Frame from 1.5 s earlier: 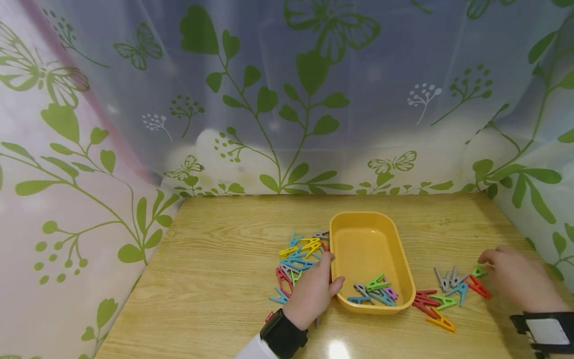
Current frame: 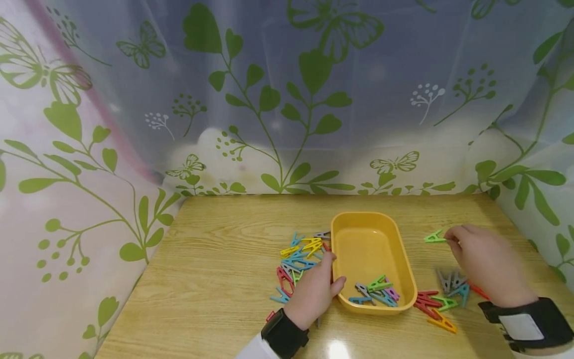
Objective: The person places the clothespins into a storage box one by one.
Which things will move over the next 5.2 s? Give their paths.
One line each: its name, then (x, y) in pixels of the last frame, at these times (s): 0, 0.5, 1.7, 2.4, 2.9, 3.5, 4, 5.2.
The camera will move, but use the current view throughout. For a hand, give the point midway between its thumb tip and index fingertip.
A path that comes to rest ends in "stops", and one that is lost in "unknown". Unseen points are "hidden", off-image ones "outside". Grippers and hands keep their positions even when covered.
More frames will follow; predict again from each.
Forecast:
green clothespin: (435, 237) (381, 259) (356, 291) stops
gray clothespin: (445, 281) (445, 281) (445, 281) (445, 281) (445, 281) hidden hidden (384, 284)
right hand: (440, 240) (386, 257) (361, 285) (395, 262) (429, 262) (429, 267) (416, 252) (378, 282)

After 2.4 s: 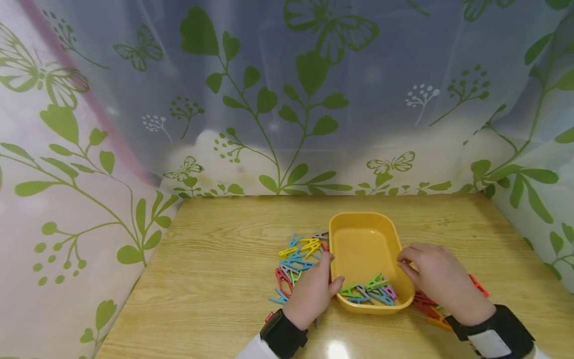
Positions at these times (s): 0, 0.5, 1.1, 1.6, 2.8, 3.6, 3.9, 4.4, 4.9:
gray clothespin: (442, 280) (442, 280) hidden hidden (382, 284) (387, 276) stops
right hand: (393, 262) (426, 261) (426, 266) (413, 251) (376, 281) (385, 269) (415, 257) (450, 262) (456, 269)

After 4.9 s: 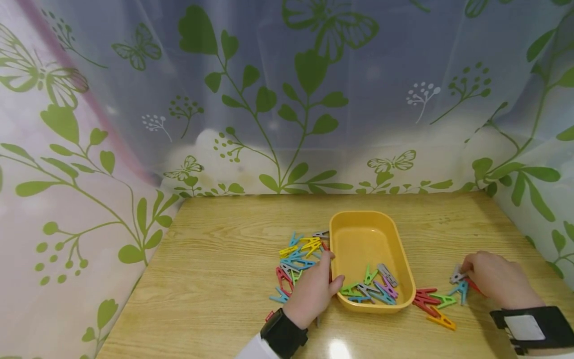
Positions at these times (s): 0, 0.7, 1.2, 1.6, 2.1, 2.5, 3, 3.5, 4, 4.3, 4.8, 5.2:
gray clothespin: (458, 274) (452, 260) (410, 246) (369, 271) (361, 284) (362, 288) stops
right hand: (457, 268) (456, 257) (413, 247) (375, 271) (368, 281) (368, 284) (367, 286) (383, 265) (441, 256) (459, 260) (464, 272) (462, 265)

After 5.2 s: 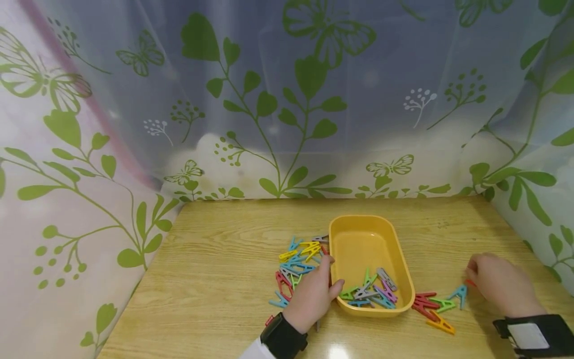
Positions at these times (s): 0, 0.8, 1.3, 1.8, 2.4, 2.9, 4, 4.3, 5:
bright red clothespin: (470, 282) (386, 278) (375, 292) (374, 296) (379, 300) stops
dark red clothespin: (427, 300) (427, 300) (427, 300) (427, 300) (427, 300) (427, 300) (426, 299) (424, 294) (414, 248)
right hand: (461, 268) (379, 265) (367, 284) (365, 290) (367, 279) (406, 252) (418, 284) (417, 279) (415, 248)

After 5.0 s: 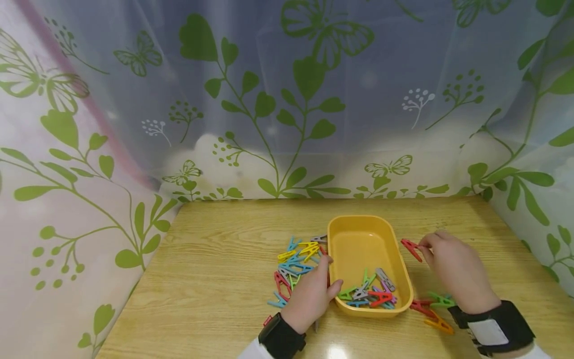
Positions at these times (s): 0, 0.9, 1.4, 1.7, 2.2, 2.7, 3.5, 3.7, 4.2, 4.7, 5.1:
dark red clothespin: (413, 248) (363, 295) (362, 298) (362, 298) (361, 302) stops
blue clothespin: (457, 296) (457, 296) (457, 296) (457, 296) (457, 296) (457, 296) (457, 296) (457, 296) (451, 299) (430, 283) (413, 270)
right hand: (413, 248) (365, 288) (364, 291) (364, 290) (370, 282) (400, 261) (436, 283) (438, 289) (436, 286) (437, 269) (398, 257)

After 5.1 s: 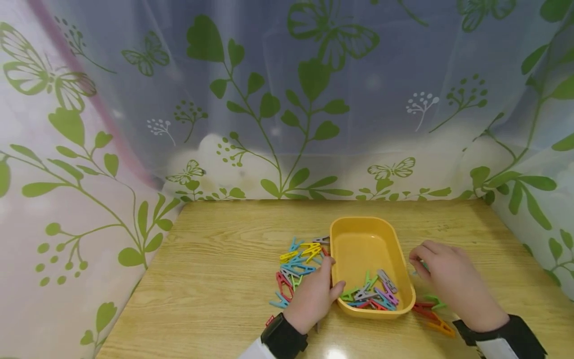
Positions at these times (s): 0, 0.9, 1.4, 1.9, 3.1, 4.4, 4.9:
blue clothespin: (416, 271) (374, 286) (372, 291) stops
right hand: (400, 258) (364, 281) (364, 284) (378, 273) (419, 290) (418, 280) (404, 269)

